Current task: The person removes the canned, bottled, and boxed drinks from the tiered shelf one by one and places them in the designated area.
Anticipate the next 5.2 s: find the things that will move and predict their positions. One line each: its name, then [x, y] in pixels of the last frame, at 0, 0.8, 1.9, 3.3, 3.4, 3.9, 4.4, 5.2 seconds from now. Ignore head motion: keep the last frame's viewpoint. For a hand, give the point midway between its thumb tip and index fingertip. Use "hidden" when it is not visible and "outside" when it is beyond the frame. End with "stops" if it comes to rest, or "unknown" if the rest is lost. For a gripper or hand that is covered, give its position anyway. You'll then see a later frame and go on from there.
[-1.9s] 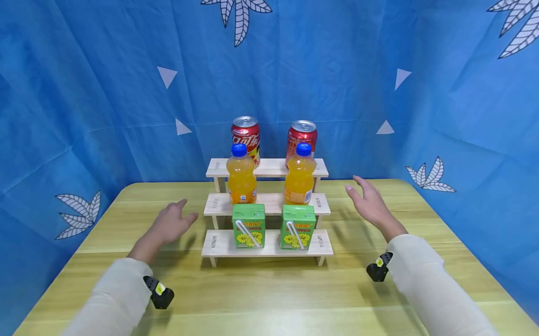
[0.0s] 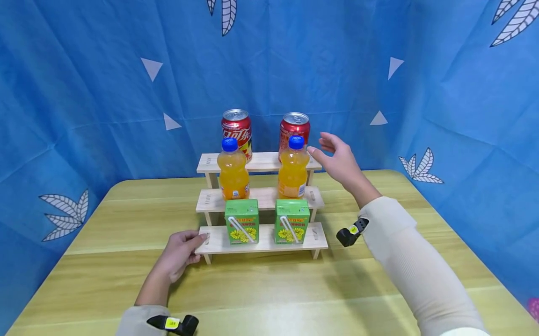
small red soda can: [294, 133] [294, 134] [295, 134] [349, 150] [352, 155] [360, 175] [361, 186] [360, 189]
right hand: [316, 141] [301, 129] [298, 131] [352, 141] [355, 146] [365, 166] [366, 177] unknown

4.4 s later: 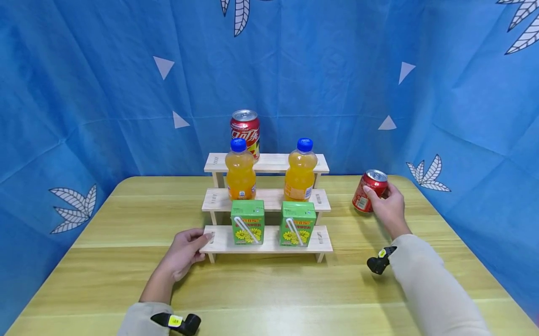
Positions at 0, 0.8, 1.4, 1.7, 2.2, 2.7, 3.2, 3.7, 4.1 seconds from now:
small red soda can: [370, 191] [368, 195] [367, 198] [368, 198] [368, 199] [366, 204] [366, 204] [366, 204] hidden

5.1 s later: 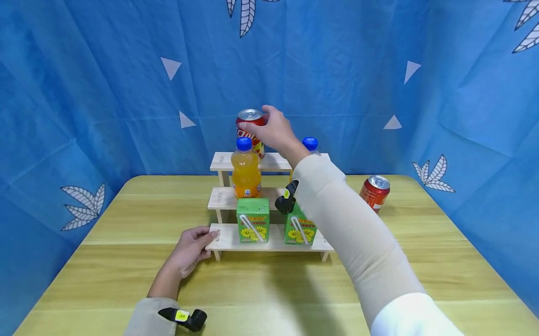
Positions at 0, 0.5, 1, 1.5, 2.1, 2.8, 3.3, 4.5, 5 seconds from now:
red and yellow cola can: [251, 133] [251, 133] [251, 132] [255, 134] [268, 115] [317, 108] [351, 121] [417, 166] [415, 188]
right hand: [256, 116] [253, 125] [253, 127] [257, 126] [270, 103] [320, 94] [356, 107] [423, 152] [420, 178]

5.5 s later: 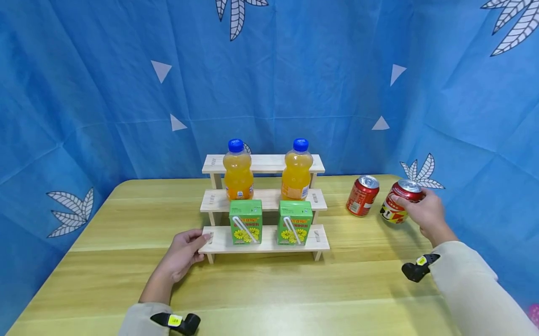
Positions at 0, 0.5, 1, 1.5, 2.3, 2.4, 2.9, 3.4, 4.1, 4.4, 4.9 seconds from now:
red and yellow cola can: [401, 202] [394, 204] [391, 206] [390, 206] [389, 207] [389, 207] [392, 201] stops
right hand: [404, 191] [400, 194] [395, 195] [394, 197] [397, 191] [397, 190] [396, 177] [376, 167] [338, 163] [323, 162] [303, 162]

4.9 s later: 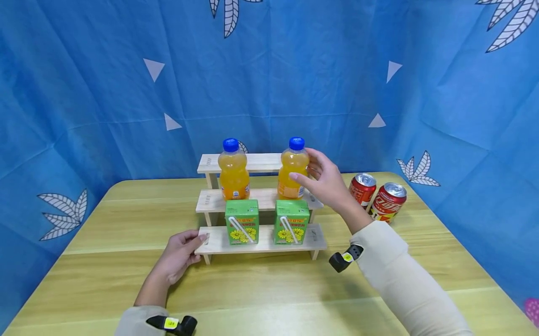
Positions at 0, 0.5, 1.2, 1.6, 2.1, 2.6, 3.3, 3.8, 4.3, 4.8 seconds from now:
orange drink bottle with blue cap: [293, 171] [293, 171] [294, 170] [303, 170] [319, 171] [341, 172] [350, 191] [354, 199] stops
right hand: [300, 161] [297, 159] [299, 158] [307, 158] [324, 157] [346, 156] [357, 177] [361, 185] stops

